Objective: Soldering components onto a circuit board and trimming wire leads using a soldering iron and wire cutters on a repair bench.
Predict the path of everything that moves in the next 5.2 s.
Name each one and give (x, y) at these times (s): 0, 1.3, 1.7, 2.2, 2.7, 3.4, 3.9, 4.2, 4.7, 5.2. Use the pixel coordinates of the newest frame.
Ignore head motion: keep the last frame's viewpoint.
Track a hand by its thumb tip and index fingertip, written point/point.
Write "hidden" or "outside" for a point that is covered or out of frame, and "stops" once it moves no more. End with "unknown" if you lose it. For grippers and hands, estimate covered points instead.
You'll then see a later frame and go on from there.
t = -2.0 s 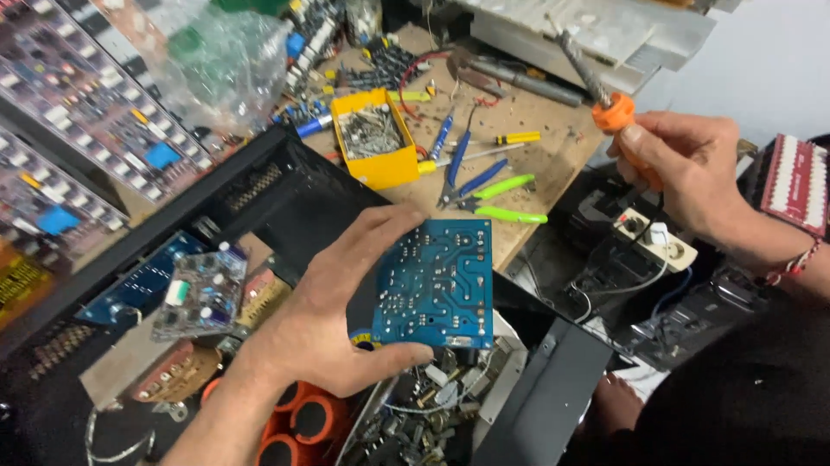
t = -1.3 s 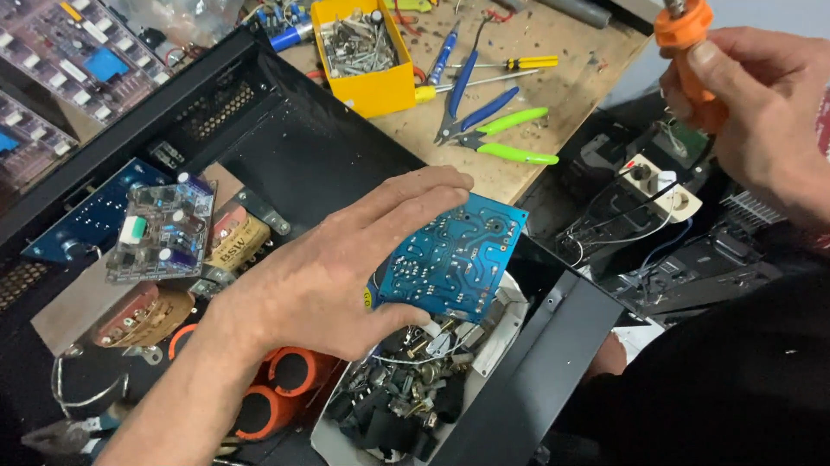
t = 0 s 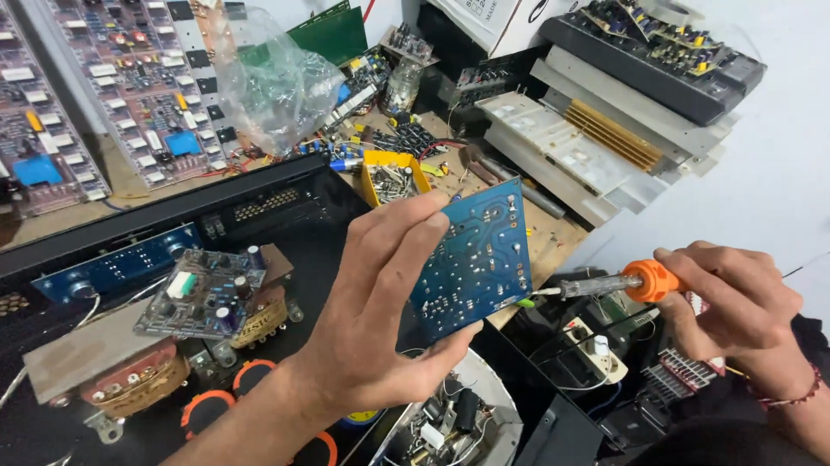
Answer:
left hand: (481, 321)/(438, 225) (481, 314)/(449, 244) (481, 315)/(451, 244) (483, 317)/(452, 246) (480, 317)/(444, 243) (480, 319)/(444, 240) (481, 323)/(443, 243) (479, 323)/(445, 242) (480, 324)/(441, 240) (484, 329)/(441, 235)

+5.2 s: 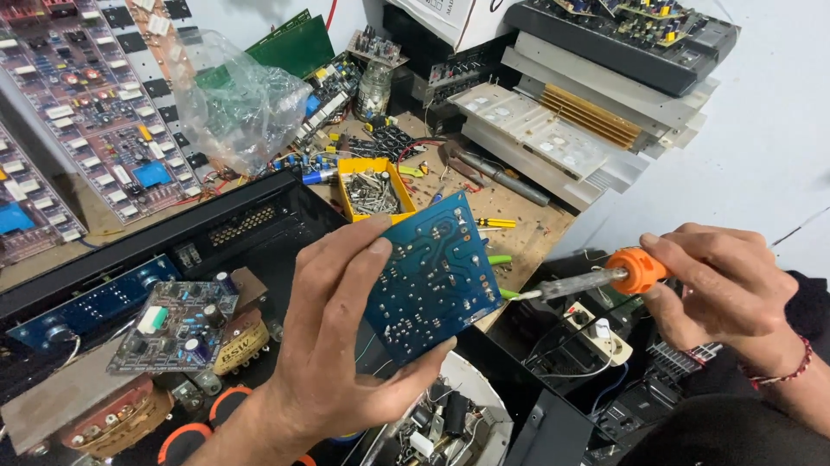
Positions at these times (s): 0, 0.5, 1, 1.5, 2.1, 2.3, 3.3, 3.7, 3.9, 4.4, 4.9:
blue square circuit board: (432, 278) (443, 294) (452, 300) (456, 302) (447, 298) (446, 299) (456, 305) (460, 310) (458, 310) (454, 304) (466, 316)
orange-handled soldering iron: (630, 271) (634, 249) (632, 251) (633, 252) (632, 252) (630, 251) (636, 249) (635, 250) (631, 251) (629, 249) (643, 242)
left hand: (451, 340)/(382, 253) (455, 356)/(416, 268) (462, 364)/(423, 270) (463, 378)/(422, 268) (459, 363)/(422, 272) (460, 362)/(424, 271) (465, 381)/(425, 268) (467, 388)/(427, 267) (468, 386)/(426, 268) (466, 375)/(431, 274) (470, 381)/(458, 276)
right hand: (647, 286)/(650, 240) (651, 264)/(656, 230) (648, 264)/(653, 228) (647, 265)/(655, 228) (649, 262)/(659, 230) (648, 262)/(659, 231) (650, 260)/(661, 227) (651, 261)/(661, 228) (647, 260)/(657, 230) (647, 259)/(656, 227) (660, 252)/(665, 229)

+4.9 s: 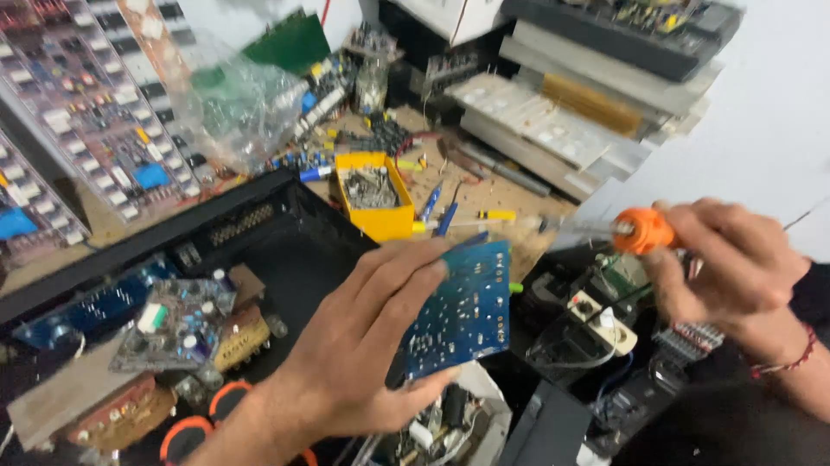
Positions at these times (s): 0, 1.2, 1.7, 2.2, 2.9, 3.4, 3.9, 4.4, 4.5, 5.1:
blue square circuit board: (456, 308) (435, 351) (431, 346) (431, 346) (431, 346) (431, 346) (431, 346) (426, 349) (427, 348) (435, 349)
orange-handled soldering iron: (638, 230) (645, 212) hidden hidden (646, 247) (615, 246) (557, 241) (469, 271) (469, 273) (479, 266)
blue and yellow solder wire spool: hidden hidden (360, 401) (360, 401) (352, 296) (332, 262) (325, 342) (312, 351) (287, 343) (311, 320)
left hand: (461, 372)/(445, 269) (425, 401)/(438, 287) (424, 342)/(414, 253) (331, 428)/(338, 396) (334, 331)/(344, 294) (337, 307)/(333, 290) (345, 369)/(355, 357) (333, 353)/(327, 372) (289, 337)/(309, 365) (335, 305)/(302, 340)

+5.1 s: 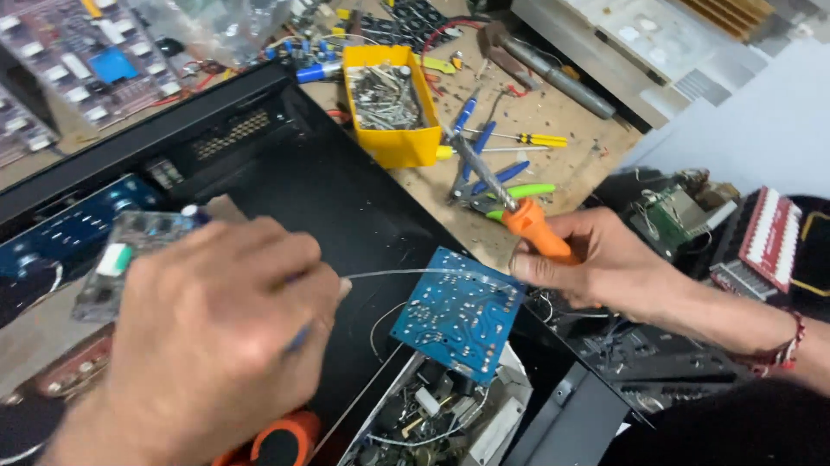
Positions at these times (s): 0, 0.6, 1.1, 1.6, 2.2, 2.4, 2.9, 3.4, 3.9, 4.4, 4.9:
orange-handled soldering iron: (524, 217) (690, 256) (665, 274) (648, 278) (639, 274) stops
blue and yellow solder wire spool: (293, 317) (360, 256) (335, 259) (327, 260) (329, 260) (331, 259) (329, 258) (331, 259) (334, 261) (334, 263) (343, 267)
left hand: (336, 267)/(294, 312) (401, 281)/(372, 304) (362, 268)/(344, 276) (363, 266)/(340, 283) (362, 266)/(342, 282) (366, 266)/(343, 283) (363, 264)/(341, 282) (366, 268)/(341, 282) (367, 272)/(346, 286) (366, 270)/(347, 283) (375, 275)/(352, 287)
right hand: (521, 278)/(521, 284) (711, 279)/(689, 222) (700, 296)/(665, 234) (688, 303)/(650, 244) (667, 291)/(641, 239) (670, 292)/(644, 240) (671, 295)/(645, 240) (673, 295)/(644, 241) (674, 299)/(644, 240) (682, 302)/(647, 240) (672, 295)/(647, 245)

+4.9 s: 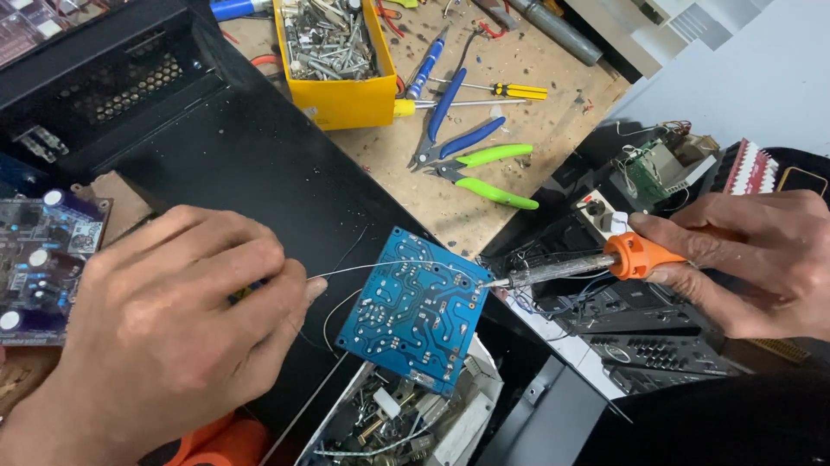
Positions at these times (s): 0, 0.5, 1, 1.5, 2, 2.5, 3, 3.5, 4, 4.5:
orange-handled soldering iron: (626, 256) (627, 255) (636, 250) (617, 256) stops
blue and yellow solder wire spool: (244, 293) (244, 294) (236, 293) (262, 298) (266, 304) (275, 300) stops
left hand: (312, 278)/(283, 295) (316, 275)/(281, 297) (315, 265)/(282, 289) (321, 275)/(297, 294) (329, 289)/(306, 304) (332, 293)/(311, 305) (334, 292)/(313, 304) (334, 294)/(311, 305) stops
right hand: (664, 280)/(639, 223) (665, 276)/(642, 218) (663, 278)/(644, 209) (643, 279)/(627, 215) (646, 282)/(622, 218) (646, 283)/(626, 214) (644, 287)/(625, 213) (645, 287)/(623, 219) (642, 286)/(622, 219) (650, 287)/(625, 219)

